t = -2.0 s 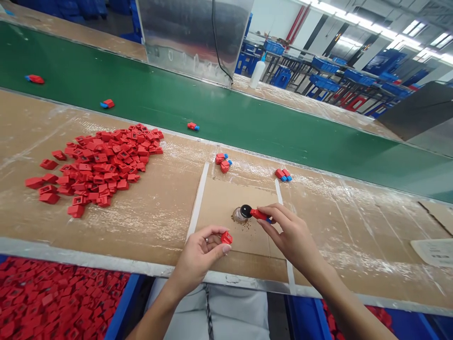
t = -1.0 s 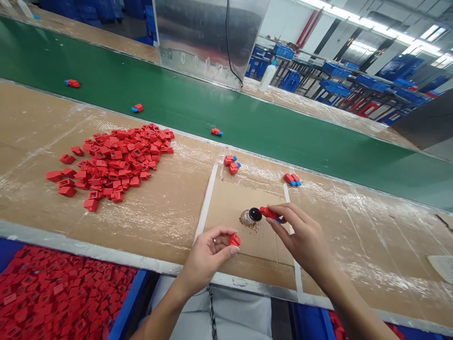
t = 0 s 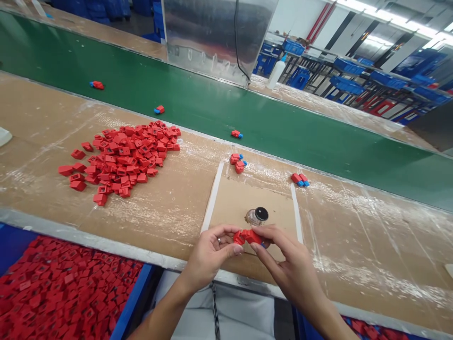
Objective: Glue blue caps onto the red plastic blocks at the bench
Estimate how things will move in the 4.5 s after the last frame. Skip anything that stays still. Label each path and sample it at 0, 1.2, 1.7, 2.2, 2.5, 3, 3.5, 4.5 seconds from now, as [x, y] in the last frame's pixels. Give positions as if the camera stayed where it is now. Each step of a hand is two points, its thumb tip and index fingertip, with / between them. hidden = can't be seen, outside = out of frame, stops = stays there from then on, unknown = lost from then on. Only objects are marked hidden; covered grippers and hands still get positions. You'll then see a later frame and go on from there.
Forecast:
red block with blue cap: [253, 237] [250, 251] hidden hidden hidden hidden hidden hidden
small red plastic block: [239, 238] [239, 248] hidden hidden hidden hidden hidden hidden
red block with blue cap: [236, 134] [236, 134] [236, 134] [236, 134] [265, 136] [294, 152] [316, 218] [284, 219]
small red plastic block: hidden hidden hidden hidden hidden [176, 198] [234, 230] [234, 233]
left hand: [245, 247]/[244, 232] [249, 264]/[250, 251] [152, 163]/[155, 159] [162, 171]/[162, 172] [168, 191]/[178, 187] [185, 199]/[184, 198] [239, 236]/[243, 218] [238, 241]/[237, 224]
right hand: [256, 243]/[252, 233] [257, 258]/[249, 257] unknown

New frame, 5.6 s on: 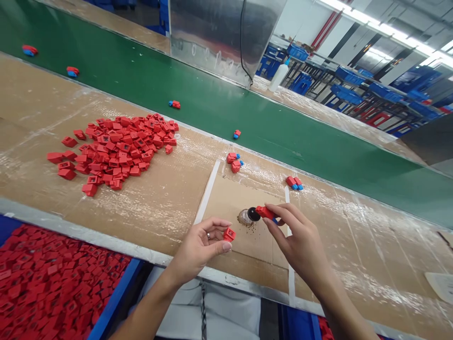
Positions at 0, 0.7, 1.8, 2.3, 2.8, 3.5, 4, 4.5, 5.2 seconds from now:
red block with blue cap: [266, 213] [244, 236] [238, 255] hidden hidden hidden hidden hidden hidden
small red plastic block: [229, 234] [230, 236] [229, 251] hidden hidden hidden hidden hidden hidden
red block with blue cap: [236, 134] [236, 134] [236, 134] [236, 134] [236, 134] [289, 135] [311, 206] [280, 213] [270, 214]
small red plastic block: hidden hidden hidden hidden hidden [186, 199] [229, 230] stops
left hand: [233, 244]/[231, 227] [234, 245]/[236, 233] [236, 268]/[241, 255] [167, 146]/[171, 144] [173, 161]/[176, 160] [188, 203]/[196, 198] [233, 239]/[233, 223] [233, 242]/[234, 230] [231, 240]/[232, 227]
right hand: [269, 218]/[265, 207] [245, 241]/[239, 229] [244, 262]/[237, 257] unknown

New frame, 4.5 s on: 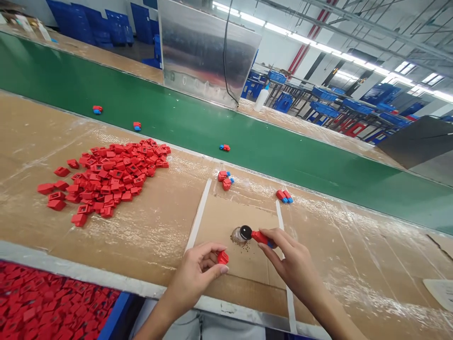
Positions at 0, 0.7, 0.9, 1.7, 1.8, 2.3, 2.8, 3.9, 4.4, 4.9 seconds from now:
red block with blue cap: [262, 238] [259, 237] [257, 237] [246, 245] [239, 252] [231, 259] [226, 268] hidden hidden hidden
small red plastic block: [223, 257] [221, 256] [221, 256] [220, 257] [221, 258] [221, 259] [219, 266] hidden hidden hidden
red block with blue cap: [224, 147] [224, 147] [224, 147] [224, 147] [224, 147] [224, 147] [224, 147] [224, 147] [224, 147] [246, 176]
left hand: [228, 266]/[229, 252] [226, 264]/[226, 249] [226, 264]/[227, 249] [225, 267]/[224, 254] [225, 268]/[225, 254] [226, 270]/[227, 256] [225, 278]/[226, 269] [164, 162]/[166, 163] [158, 203]/[167, 204] [167, 211]/[173, 202]
right hand: [263, 243]/[259, 234] [259, 243]/[256, 235] [259, 244]/[256, 235] [249, 250]/[245, 239] [242, 258]/[238, 246] [234, 265]/[230, 255] [231, 272]/[224, 276] unknown

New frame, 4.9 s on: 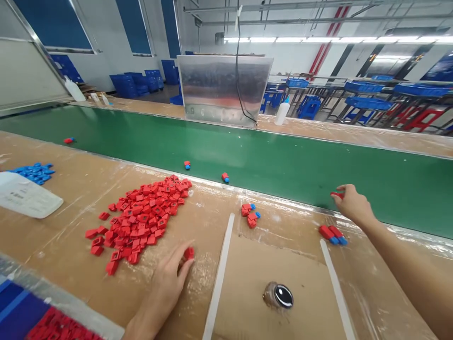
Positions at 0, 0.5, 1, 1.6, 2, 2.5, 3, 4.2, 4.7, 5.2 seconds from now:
red block with blue cap: [315, 219] [342, 317] [316, 325] [310, 322] [306, 319] [300, 326] outside outside hidden hidden
small red plastic block: [189, 253] [259, 316] [259, 335] [258, 334] [258, 333] [256, 332] [258, 335] outside hidden hidden
left hand: [192, 257]/[198, 245] [267, 331]/[265, 299] outside/[264, 320] outside/[265, 321] outside/[264, 320] outside/[259, 318] outside/[262, 326] outside [204, 206]/[201, 194] [188, 213]/[192, 216]

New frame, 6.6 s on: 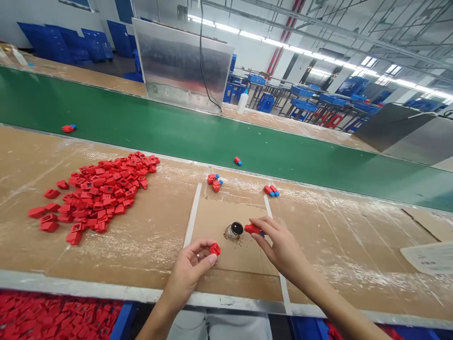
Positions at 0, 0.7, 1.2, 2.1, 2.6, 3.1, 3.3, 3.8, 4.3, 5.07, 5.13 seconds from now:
red block with blue cap: [254, 230] [249, 232] [248, 229] [247, 224] [242, 235] [226, 250] [226, 252] [223, 258] [217, 262] [227, 265] [227, 265]
small red plastic block: [215, 249] [214, 250] [214, 250] [215, 252] [215, 252] [215, 253] [215, 254] [213, 258] [212, 262] [217, 264] [217, 265]
left hand: [218, 254]/[217, 245] [217, 257]/[215, 248] [216, 255]/[215, 244] [217, 258]/[218, 246] [217, 259]/[219, 246] [217, 258]/[221, 247] [218, 260]/[221, 246] [219, 261]/[224, 252] [223, 274]/[225, 252] [221, 269]/[226, 269] [221, 269]/[226, 271]
right hand: [254, 231]/[248, 223] [248, 234]/[243, 228] [248, 231]/[244, 224] [249, 225]/[244, 218] [243, 240]/[239, 230] [226, 255]/[220, 245] [227, 256]/[220, 247] [226, 260]/[218, 257] [217, 260]/[205, 254] [227, 268]/[224, 274] [227, 269]/[224, 274]

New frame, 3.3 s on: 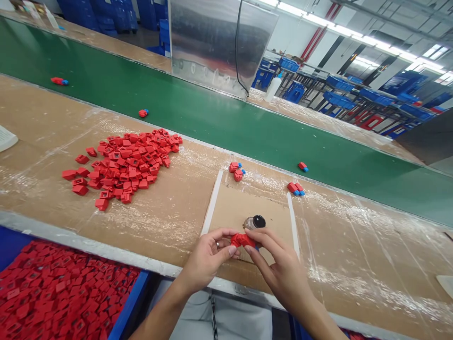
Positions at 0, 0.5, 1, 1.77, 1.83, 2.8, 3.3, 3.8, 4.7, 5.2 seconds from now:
red block with blue cap: [248, 241] [243, 246] [240, 250] [248, 254] [248, 254] hidden hidden hidden hidden hidden
small red plastic block: [236, 241] [234, 245] [233, 248] [236, 251] [236, 251] hidden hidden hidden hidden hidden
red block with blue cap: [303, 167] [303, 167] [303, 167] [303, 167] [303, 167] [303, 167] [303, 167] [416, 137] [284, 223] [275, 223]
small red plastic block: hidden hidden hidden hidden hidden hidden hidden [191, 187] [235, 238] [236, 239]
left hand: [240, 247]/[242, 234] [242, 248]/[245, 240] [245, 262]/[246, 241] [241, 256]/[245, 257] [241, 257]/[245, 259] [165, 153]/[158, 143] unknown
right hand: [250, 245]/[243, 235] [248, 249]/[239, 245] [241, 247]/[228, 239] [249, 257]/[245, 262] [249, 257]/[245, 262] unknown

